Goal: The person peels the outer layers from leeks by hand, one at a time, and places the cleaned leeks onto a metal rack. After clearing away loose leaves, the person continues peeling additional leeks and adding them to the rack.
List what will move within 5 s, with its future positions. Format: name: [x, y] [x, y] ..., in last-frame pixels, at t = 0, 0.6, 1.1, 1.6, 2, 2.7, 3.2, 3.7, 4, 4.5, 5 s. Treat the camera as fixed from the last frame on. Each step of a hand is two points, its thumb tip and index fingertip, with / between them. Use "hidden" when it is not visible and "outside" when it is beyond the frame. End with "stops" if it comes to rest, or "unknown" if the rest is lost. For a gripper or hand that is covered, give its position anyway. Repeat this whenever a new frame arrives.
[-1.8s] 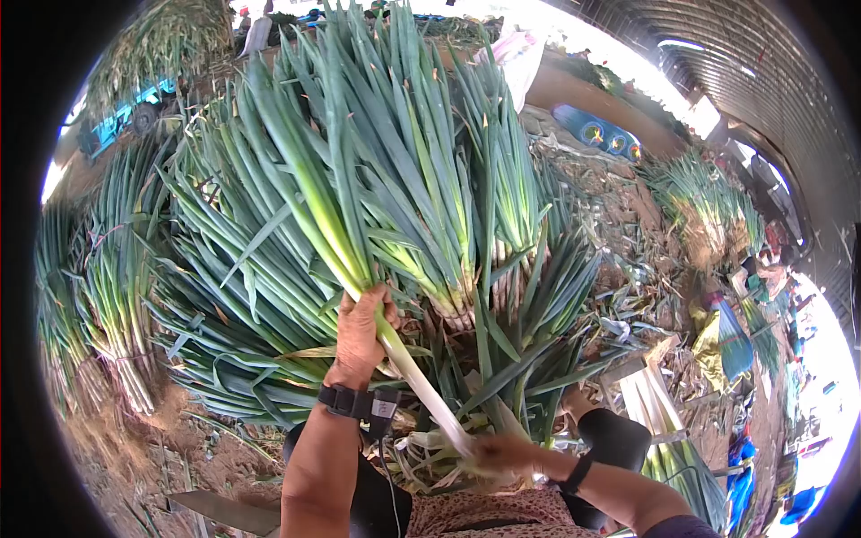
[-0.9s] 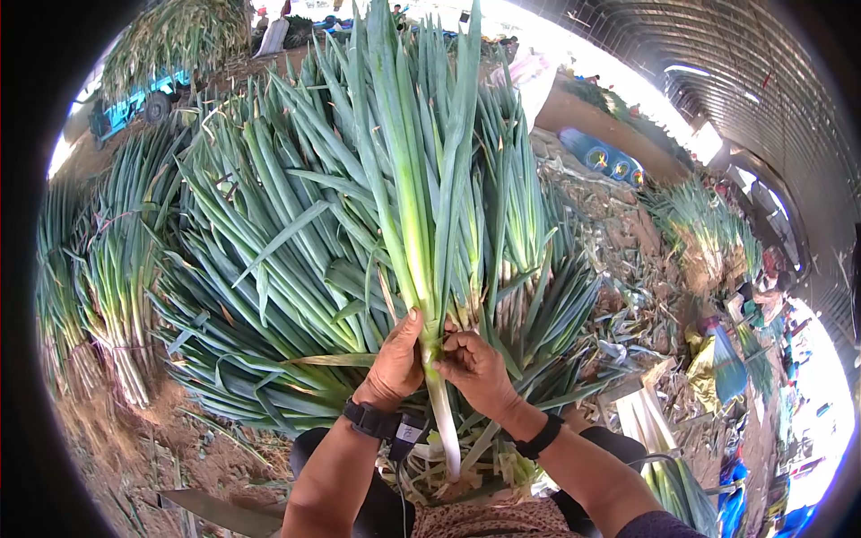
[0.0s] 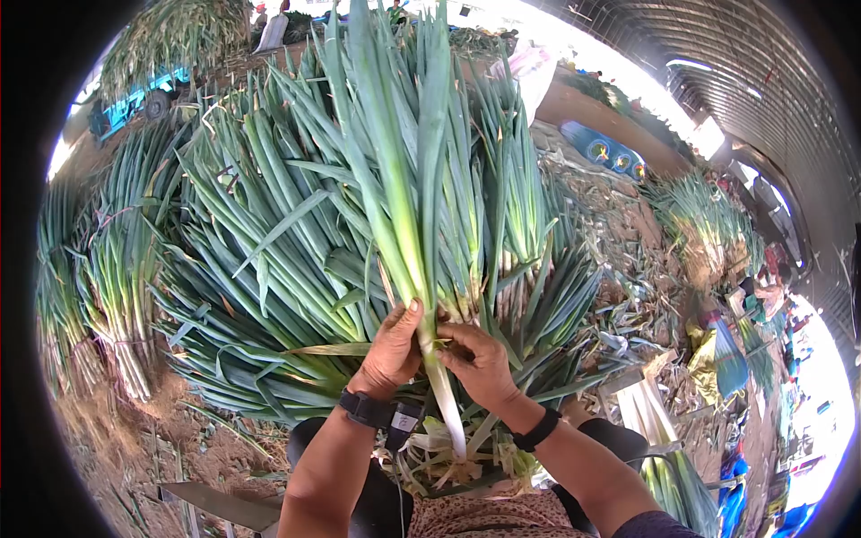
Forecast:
leek with long white stalk: [414, 285] [366, 270] [401, 268] [410, 276] [419, 290] [269, 243] [354, 264] [359, 273] [354, 275] [326, 263] [358, 281]
left hand: [413, 301]/[435, 299] [371, 276]/[385, 277] [411, 292]/[420, 288] [428, 294]/[427, 292] [444, 305]/[432, 282] [300, 242]/[276, 230] [389, 294]/[379, 272] [418, 318]/[386, 285] [413, 316]/[388, 302] [383, 317]/[363, 292] [438, 342]/[379, 304]
right hand: [445, 353]/[444, 332] [478, 453]/[476, 450] [447, 379]/[463, 364] [441, 370]/[457, 362] [464, 355]/[461, 349] [507, 500]/[506, 490] [465, 463]/[462, 430] [465, 451]/[474, 436] [468, 451]/[474, 440] [486, 444]/[486, 427] [458, 427]/[457, 422]

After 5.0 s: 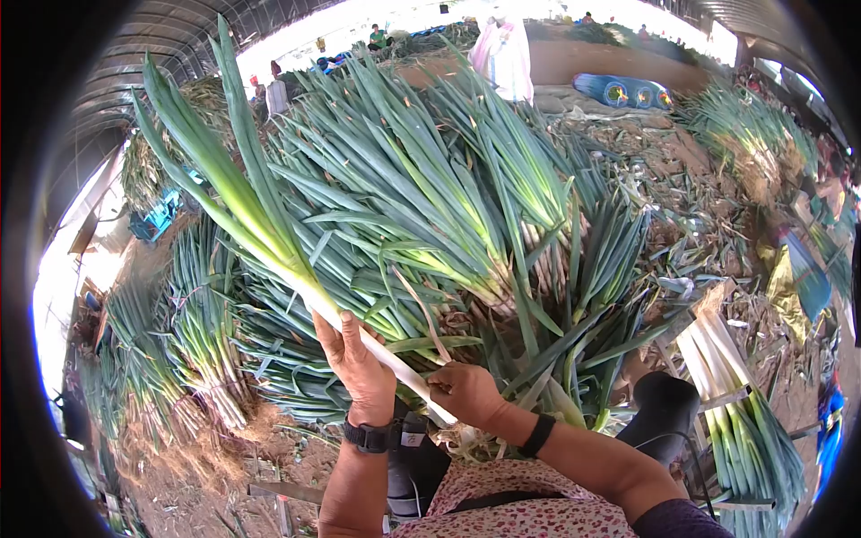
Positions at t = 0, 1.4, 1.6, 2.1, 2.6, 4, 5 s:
leek with long white stalk: [309, 289] [255, 307] [245, 316] [232, 310] [258, 310] [792, 382] hidden
left hand: [346, 314]/[325, 300] [284, 324]/[293, 322] [286, 334]/[290, 336] [291, 338]/[285, 341] [305, 332]/[273, 323] [526, 366]/[529, 343] [479, 326]/[475, 313]
right hand: [432, 388]/[435, 385] [421, 420]/[429, 400] [415, 425]/[424, 413] [407, 446]/[414, 438] [414, 426]/[421, 416] [790, 390]/[792, 375] [762, 345]/[767, 335]

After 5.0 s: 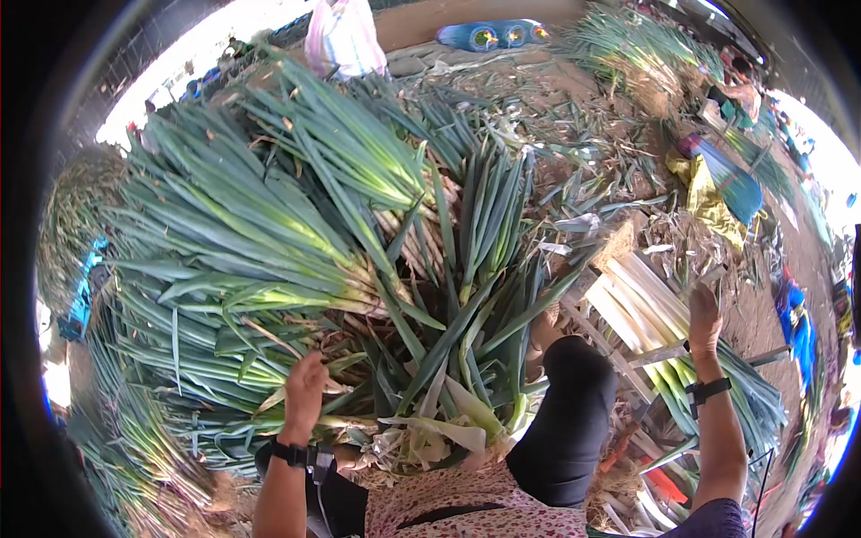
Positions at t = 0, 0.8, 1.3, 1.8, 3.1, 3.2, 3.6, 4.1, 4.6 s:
leek with drooping leaves: hidden [207, 402] [202, 416] [143, 425] [176, 383] [170, 385] [139, 365] [174, 379] [156, 399]
outer leek leaf with pale sheath: hidden hidden hidden hidden [390, 356] [426, 341] hidden hidden hidden
long bent outer leek leaf: hidden hidden hidden hidden hidden hidden hidden [197, 381] [432, 364]
left hand: [325, 370]/[318, 354] [217, 364]/[223, 355] [187, 391]/[185, 383] [191, 446]/[181, 443] [192, 382]/[197, 373] [171, 391]/[186, 380] [168, 398]/[189, 373] [217, 391]/[218, 365] [161, 391]/[157, 391]
right hand: [695, 295]/[699, 282] [372, 423]/[380, 415] [326, 431]/[333, 417] [333, 438]/[343, 424] [389, 369]/[391, 355] [415, 364]/[427, 354] [280, 453]/[271, 408] [258, 428]/[258, 402] [431, 384]/[443, 371]

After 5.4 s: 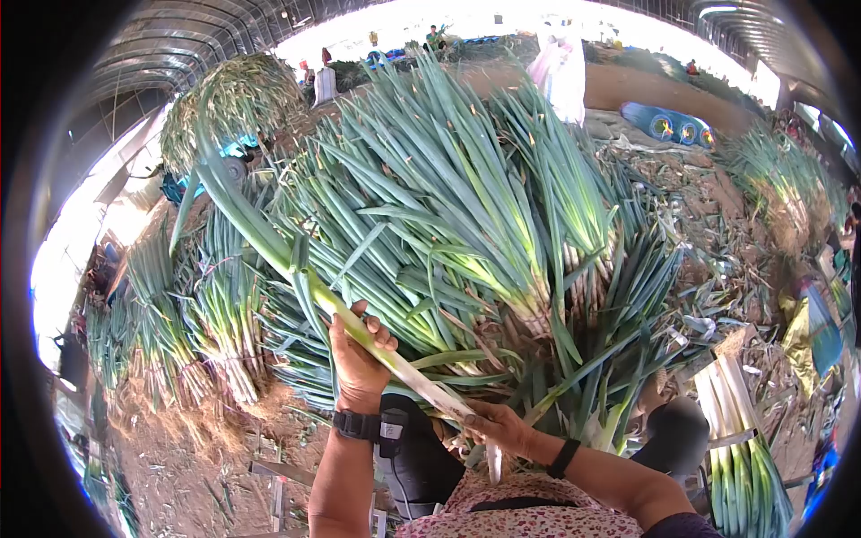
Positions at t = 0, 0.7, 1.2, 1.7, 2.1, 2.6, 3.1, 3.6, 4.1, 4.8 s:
leek with drooping leaves: [309, 285] [341, 286] [345, 285] [349, 286] [350, 285] [351, 289] [347, 285] [330, 292] [345, 295] [300, 282]
left hand: [335, 313]/[362, 307] [366, 311]/[379, 313] [376, 311]/[380, 320] [383, 313]/[386, 327] [385, 315]/[388, 322] [384, 314]/[383, 316] [381, 316]/[377, 310] [359, 309]/[360, 318] [385, 316]/[353, 298] [325, 292]/[292, 277]
right hand: [466, 424]/[456, 416] [447, 415]/[456, 406] [442, 420]/[449, 412] [437, 419]/[443, 410] [440, 403]/[435, 387] [465, 400]/[464, 397] [438, 423]/[443, 416] [495, 470]/[496, 463] [440, 425]/[447, 418] [546, 470]/[550, 453]

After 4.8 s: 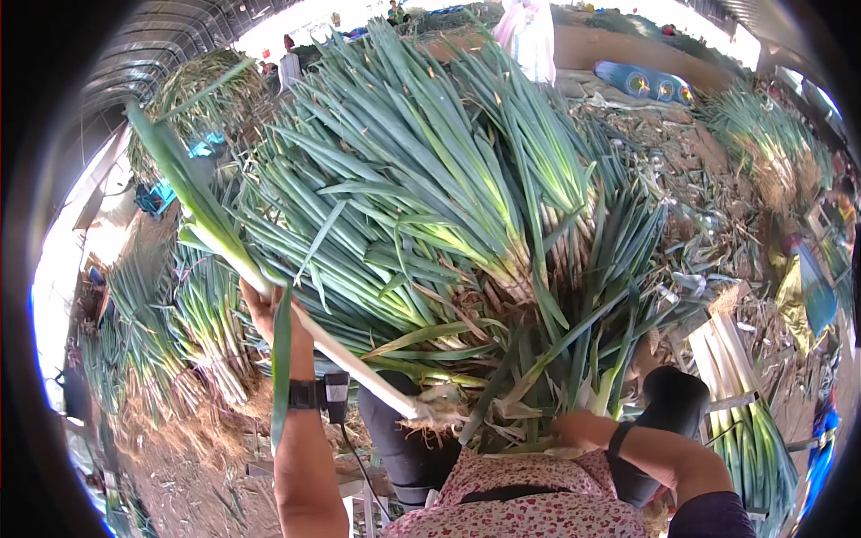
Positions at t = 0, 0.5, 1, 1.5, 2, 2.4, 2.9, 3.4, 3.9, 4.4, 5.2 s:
leek with drooping leaves: [256, 276] [262, 268] [267, 293] [259, 303] [279, 321] [277, 308] [278, 315] [272, 300] [267, 313] [365, 235] [639, 243]
left hand: [281, 282]/[247, 271] [285, 297]/[298, 285] [304, 310]/[306, 314] [298, 310]/[293, 316] [309, 323]/[307, 329] [317, 312]/[312, 318] [315, 316]/[309, 322] [321, 306]/[318, 311] [315, 314]/[313, 319] [423, 321]/[418, 315] [597, 346]/[583, 345]
right hand: [539, 447]/[542, 427] [430, 426]/[432, 399] [426, 429]/[433, 420] [483, 433]/[478, 412] [451, 436]/[451, 428] [469, 430]/[462, 413] [452, 421]/[463, 411] [458, 415]/[489, 414] [470, 402]/[484, 402] [493, 334]/[489, 301] [727, 296]/[719, 297]

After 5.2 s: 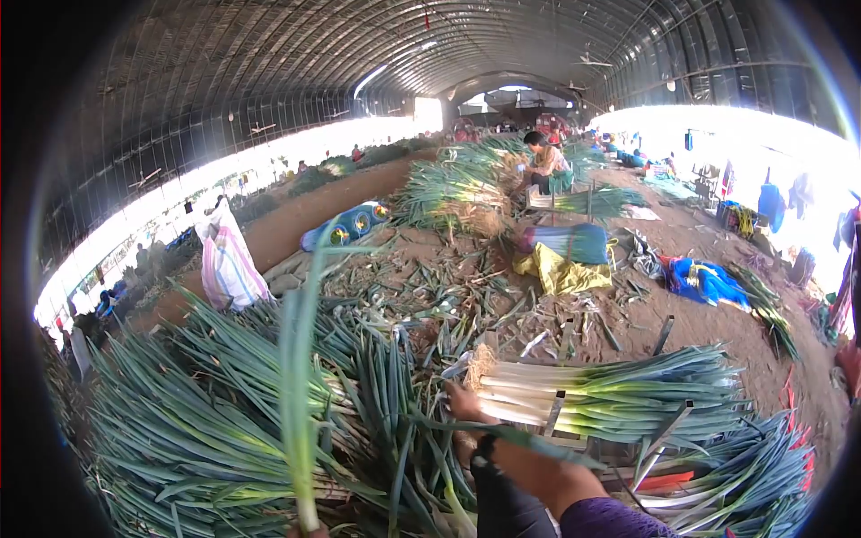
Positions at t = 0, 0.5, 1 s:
leek with drooping leaves: [300, 451] [313, 468] [324, 481]

